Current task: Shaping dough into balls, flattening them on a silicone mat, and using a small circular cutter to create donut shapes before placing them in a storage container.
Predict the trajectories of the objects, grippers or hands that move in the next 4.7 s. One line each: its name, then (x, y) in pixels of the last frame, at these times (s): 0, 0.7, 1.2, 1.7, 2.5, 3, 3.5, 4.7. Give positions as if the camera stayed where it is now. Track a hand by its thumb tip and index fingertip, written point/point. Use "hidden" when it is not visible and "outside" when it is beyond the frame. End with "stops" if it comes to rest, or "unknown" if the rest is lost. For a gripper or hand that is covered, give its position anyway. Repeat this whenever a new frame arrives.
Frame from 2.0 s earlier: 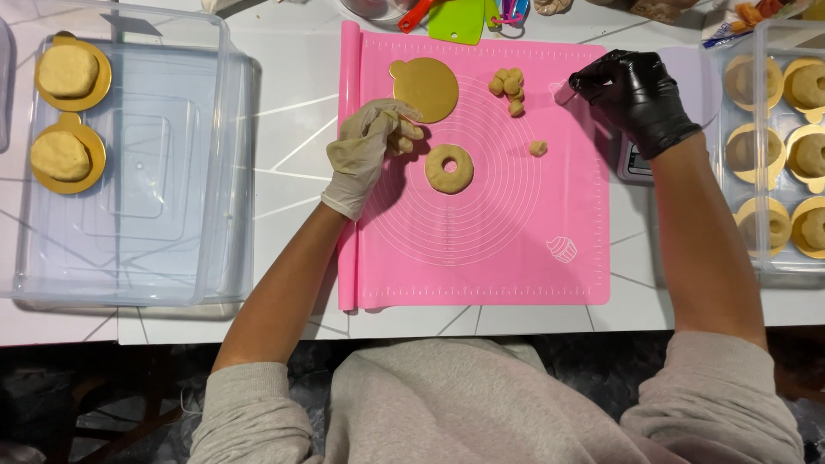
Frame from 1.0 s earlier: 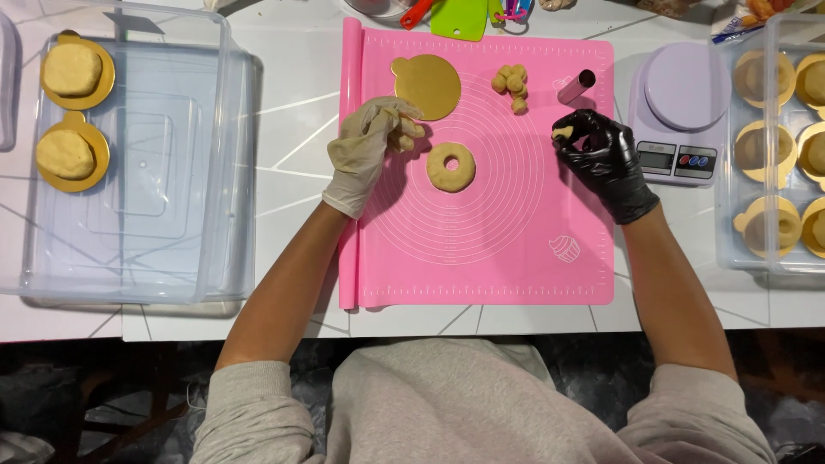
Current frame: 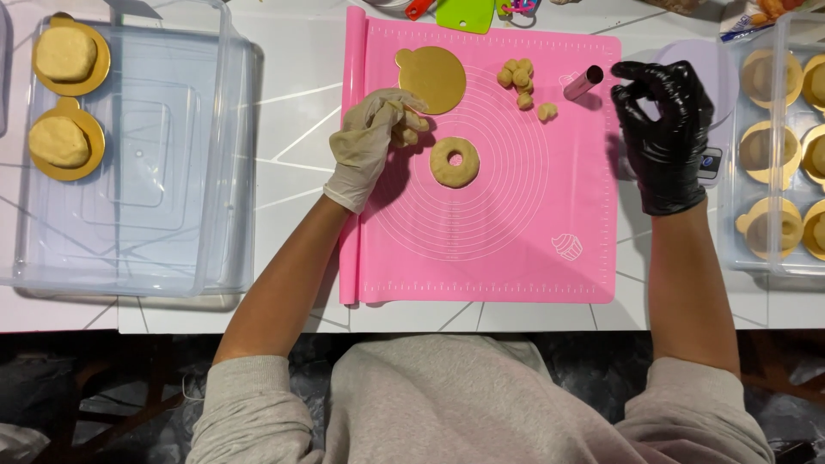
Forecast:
small dough cutout piece: (547, 112) (547, 112) (547, 112) (532, 110) (557, 122) (551, 116) (533, 98) (537, 101)
left hand: (394, 108)/(417, 103) (394, 105)/(417, 105) (396, 105)/(418, 104) (397, 107)/(417, 105) (396, 106)/(417, 104) (396, 102)/(417, 105) (397, 102)/(417, 105) (418, 142)/(430, 129)
right hand: (627, 81)/(613, 70) (601, 93)/(592, 95) (580, 108)/(579, 88) (542, 101)/(542, 101) (595, 85)/(585, 96) (552, 114)/(554, 107) (543, 91)/(536, 93) (444, 161)/(445, 136)

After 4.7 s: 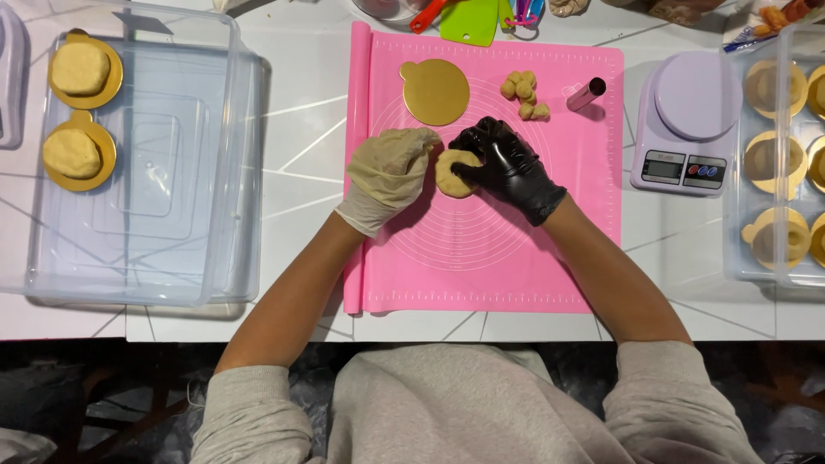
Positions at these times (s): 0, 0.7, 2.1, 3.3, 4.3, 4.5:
dough ring: (458, 173) (459, 176) (440, 143) (454, 149) (473, 167) (467, 180)
left hand: (423, 151)/(436, 139) (426, 147)/(444, 137) (419, 130)/(443, 125) (447, 153)/(441, 133) (464, 173)/(464, 165) (460, 185)/(456, 181)
right hand: (449, 170)/(450, 146) (451, 175)/(447, 156) (524, 81)/(525, 100) (474, 129)/(463, 112) (463, 141)/(449, 123) (454, 143)/(443, 135)

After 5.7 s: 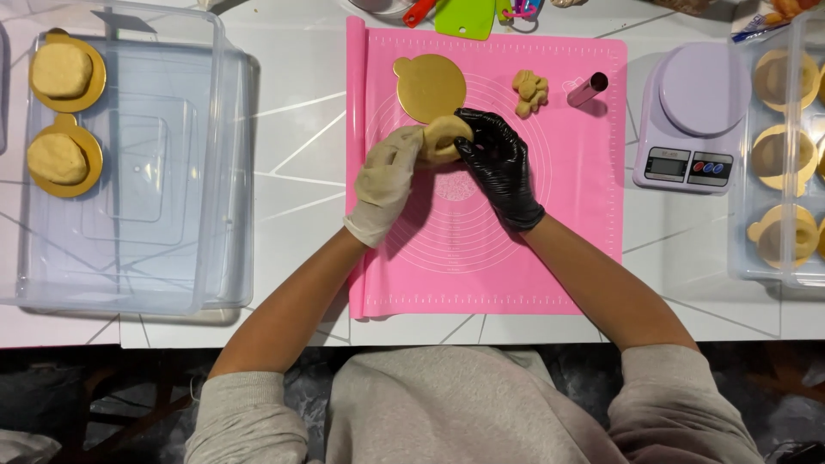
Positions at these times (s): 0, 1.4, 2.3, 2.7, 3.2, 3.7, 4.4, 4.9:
dough ring: (446, 139) (445, 153) (434, 140) (440, 150) (429, 140) (439, 154) (447, 159) (438, 147)
left hand: (422, 139)/(429, 133) (450, 140)/(449, 128) (431, 145)/(425, 129) (434, 155)/(431, 139) (424, 135)/(417, 115) (433, 152)/(436, 128) (436, 153)/(441, 141) (416, 135)/(433, 113)
right hand: (455, 140)/(466, 109) (439, 153)/(450, 115) (447, 141)/(463, 110) (455, 139)/(463, 116) (440, 158)/(448, 109) (419, 194)/(441, 122) (423, 179)/(447, 124) (424, 173)/(439, 148)

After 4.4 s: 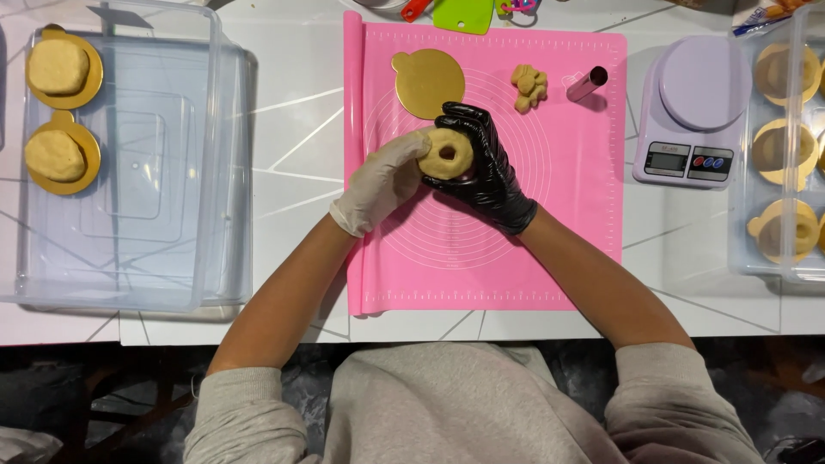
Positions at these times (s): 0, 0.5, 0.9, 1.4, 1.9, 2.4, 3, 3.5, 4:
dough ring: (446, 153) (437, 141) (437, 139) (423, 137) (437, 143) (437, 152) (434, 142) (446, 145) (448, 154)
left hand: (434, 148)/(439, 135) (415, 129)/(432, 107) (396, 120)/(431, 104) (424, 126)/(423, 105) (395, 117)/(431, 113) (415, 117)/(424, 122) (413, 119)/(421, 119) (428, 142)/(433, 120) (431, 134)/(441, 120)
right hand: (421, 174)/(446, 118) (423, 168)/(437, 142) (427, 169)/(433, 141) (435, 169)/(463, 103) (421, 173)/(445, 111) (426, 180)/(434, 126) (420, 186)/(448, 110) (421, 174)/(452, 110) (419, 184)/(447, 119)

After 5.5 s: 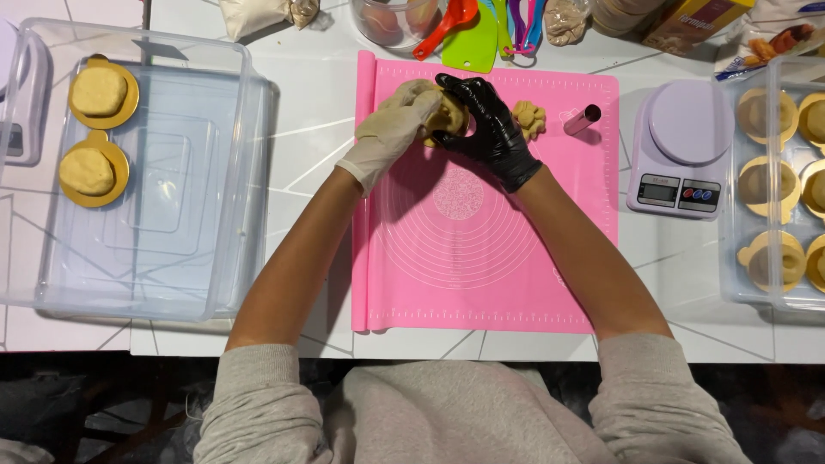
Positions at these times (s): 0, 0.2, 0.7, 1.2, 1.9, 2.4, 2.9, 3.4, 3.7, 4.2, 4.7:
left hand: (437, 90)/(443, 94) (413, 94)/(421, 86) (418, 147)/(418, 110) (420, 141)/(418, 109) (419, 140)/(414, 109) (432, 148)/(410, 105) stops
right hand: (428, 137)/(444, 77) (428, 121)/(440, 76) (437, 167)/(439, 120) (433, 167)/(429, 136) (455, 93)/(443, 75) (439, 83)/(411, 78) (460, 75)/(452, 82) (460, 132)/(463, 126) (450, 140)/(452, 122) (438, 141)/(440, 135) (469, 86)/(451, 77)

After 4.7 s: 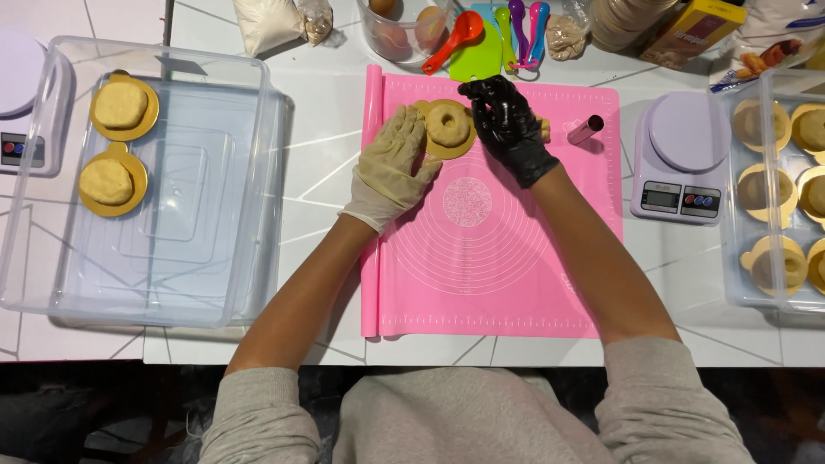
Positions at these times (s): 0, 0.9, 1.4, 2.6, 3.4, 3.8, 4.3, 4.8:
right hand: (477, 99)/(459, 90) (453, 102)/(434, 103) (455, 105)/(445, 95) (464, 163)/(463, 141) (459, 161)/(455, 138) (464, 162)/(463, 138) (469, 157)/(463, 137) (468, 159)/(461, 148)

